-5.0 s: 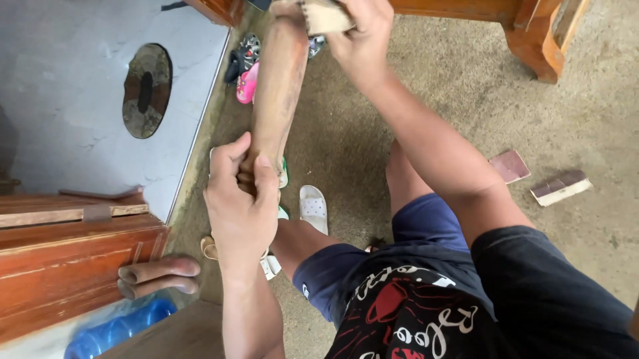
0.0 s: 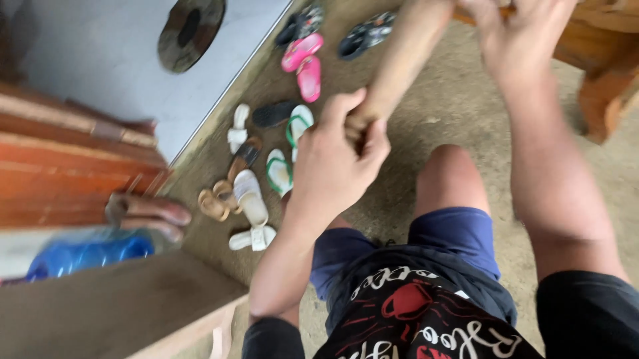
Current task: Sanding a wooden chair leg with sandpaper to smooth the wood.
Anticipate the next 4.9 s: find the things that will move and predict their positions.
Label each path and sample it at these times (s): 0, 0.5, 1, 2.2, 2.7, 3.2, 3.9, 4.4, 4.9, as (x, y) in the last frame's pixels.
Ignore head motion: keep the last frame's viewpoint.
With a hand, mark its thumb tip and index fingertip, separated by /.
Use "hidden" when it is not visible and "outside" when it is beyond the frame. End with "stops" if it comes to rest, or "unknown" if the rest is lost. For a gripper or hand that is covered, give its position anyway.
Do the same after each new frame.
turned wooden chair leg: (407, 48) (427, 21) (413, 48) (399, 33) (391, 40) (390, 46) (388, 55) stops
folded sandpaper piece: hidden (489, 10) (509, 24) (361, 101) (357, 93) (366, 56) (375, 35) stops
left hand: (379, 125)/(363, 94) (385, 113)/(369, 82) (417, 21)/(420, 43) (328, 62)/(372, 80) (326, 68)/(376, 87) (326, 67)/(378, 84) (324, 69)/(377, 82) stops

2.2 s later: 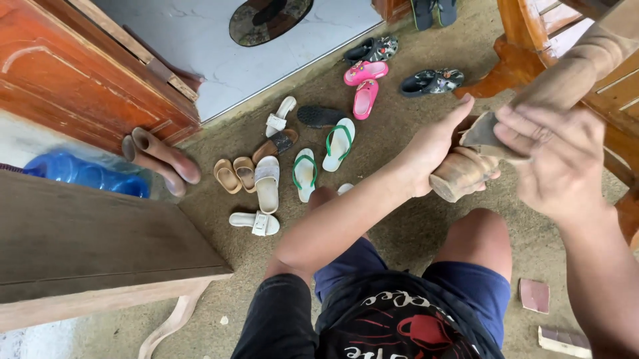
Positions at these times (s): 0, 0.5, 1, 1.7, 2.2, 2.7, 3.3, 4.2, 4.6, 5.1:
turned wooden chair leg: (549, 95) (542, 97) (539, 102) (533, 109) (532, 108) (530, 108) (544, 104) (550, 100) (537, 106) (535, 110)
folded sandpaper piece: (491, 138) (482, 130) (505, 102) (529, 88) (530, 86) (527, 87) (476, 141) (529, 135) (496, 151) (564, 200)
left hand: (472, 95)/(493, 125) (471, 99)/(496, 131) (473, 97)/(498, 129) (473, 99)/(497, 127) (470, 99)/(495, 127) (471, 99)/(497, 128) (450, 118)/(476, 139) (464, 122)/(479, 139) (465, 118)/(481, 137) (459, 116)/(491, 131)
right hand: (605, 110)/(553, 90) (544, 134)/(519, 117) (558, 117)/(533, 95) (562, 114)/(528, 105) (548, 108)/(520, 102) (552, 117)/(504, 119) (529, 156)/(525, 134) (509, 149)/(515, 141) (494, 152)/(519, 171) (520, 185)/(536, 195)

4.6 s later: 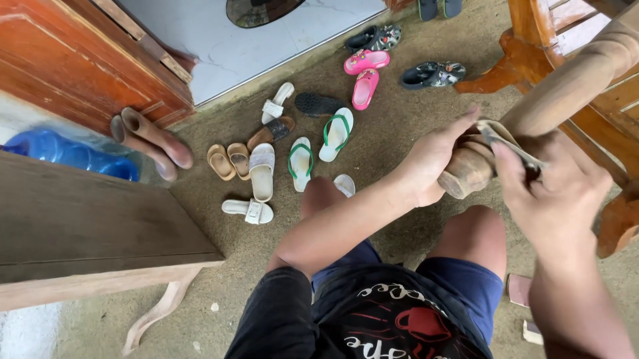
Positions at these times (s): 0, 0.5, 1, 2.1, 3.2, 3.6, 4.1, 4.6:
turned wooden chair leg: (554, 100) (551, 105) (555, 103) (557, 104) (561, 102) (558, 105) (556, 105) (580, 100)
folded sandpaper piece: (509, 145) (575, 197) (488, 186) (520, 164) (495, 148) (471, 155) (509, 122) (496, 129)
left hand: (479, 109)/(493, 130) (472, 107)/(502, 125) (461, 105)/(487, 134) (459, 96)/(493, 130) (476, 106)/(509, 131) (457, 107)/(496, 129) (456, 106)/(486, 121) (449, 112)/(476, 132)
right hand: (507, 145)/(531, 166) (530, 181)/(546, 191) (490, 182)/(496, 163) (509, 162)/(515, 173) (478, 141)/(500, 161) (503, 163)/(484, 155) (571, 126)/(553, 101) (565, 156)/(536, 112)

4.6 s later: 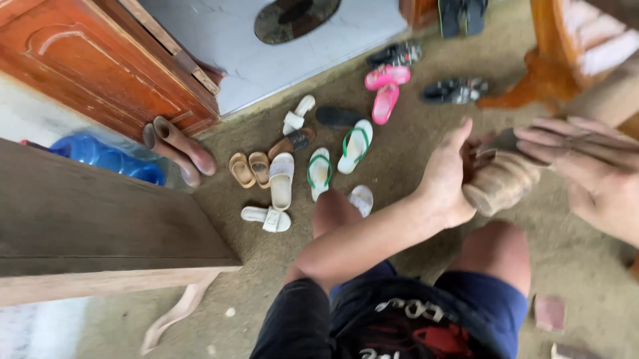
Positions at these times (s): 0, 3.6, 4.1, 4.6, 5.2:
turned wooden chair leg: (594, 115) (584, 120) (585, 119) (577, 121) (570, 117)
folded sandpaper piece: (511, 143) outside outside (638, 93) (578, 158)
left hand: (463, 123)/(490, 143) (535, 145)/(525, 148) (535, 147)/(523, 145) (526, 143)/(524, 143) (512, 138)/(516, 140)
right hand: (582, 171)/(551, 127) outside unknown

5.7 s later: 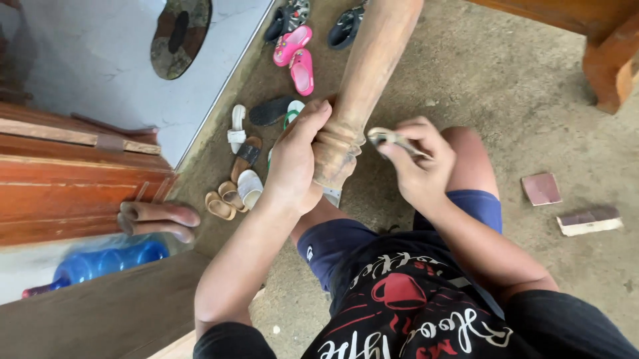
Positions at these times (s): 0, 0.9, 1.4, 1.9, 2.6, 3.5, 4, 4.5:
turned wooden chair leg: (377, 50) (368, 59) (371, 67) (369, 67) (369, 59) (369, 51) (384, 42) (353, 63)
folded sandpaper piece: (397, 144) (378, 165) (406, 179) (366, 189) (338, 183) (344, 178) (295, 164) (367, 190)
left hand: (324, 102)/(342, 96) (321, 99)/(337, 99) (324, 102)/(339, 108) (325, 103)/(336, 105) (325, 105)/(328, 112) (335, 114)/(347, 116) (345, 127)/(353, 139) (341, 135)/(341, 133)
right hand: (381, 142)/(391, 136) (351, 155)/(364, 156) (362, 167)/(382, 166) (351, 174)/(359, 171) (325, 176)/(334, 172) (322, 173)/(342, 171) (298, 160)/(321, 157) (369, 186)/(359, 182)

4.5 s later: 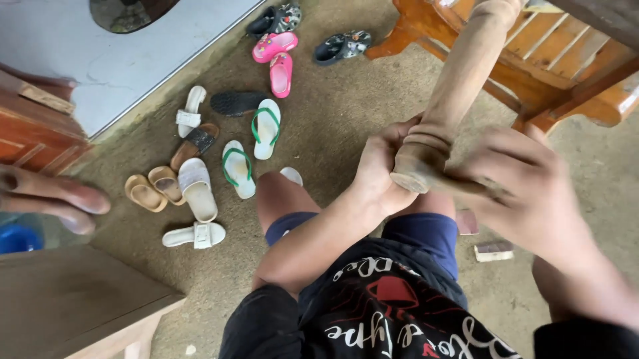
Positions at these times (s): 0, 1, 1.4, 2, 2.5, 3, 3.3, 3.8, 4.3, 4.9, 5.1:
turned wooden chair leg: (464, 72) (481, 85) (472, 80) (477, 77) (480, 81) (484, 86) (487, 82) (479, 79) (491, 78) (489, 70) (491, 72)
folded sandpaper piece: (454, 183) (400, 171) (467, 195) (462, 190) (437, 179) (474, 214) (454, 160) (476, 188) (445, 151) (434, 143) (460, 150)
left hand: (421, 132)/(419, 130) (432, 146)/(431, 155) (430, 135)/(442, 133) (432, 127)/(445, 146) (426, 134)/(427, 142) (425, 131)/(418, 148) (427, 128)/(429, 145) (424, 127)/(423, 139) (425, 135)/(427, 138) (416, 136)/(415, 139) (413, 123)/(427, 128)
right hand: (456, 180)/(449, 174) (429, 161)/(411, 157) (439, 184)/(458, 177) (433, 171)/(453, 176) (428, 170)/(436, 166) (457, 194)/(462, 190) (455, 165)/(456, 151) (467, 188)/(473, 162) (462, 141)/(451, 139) (432, 134)/(429, 127) (440, 133)/(451, 133)

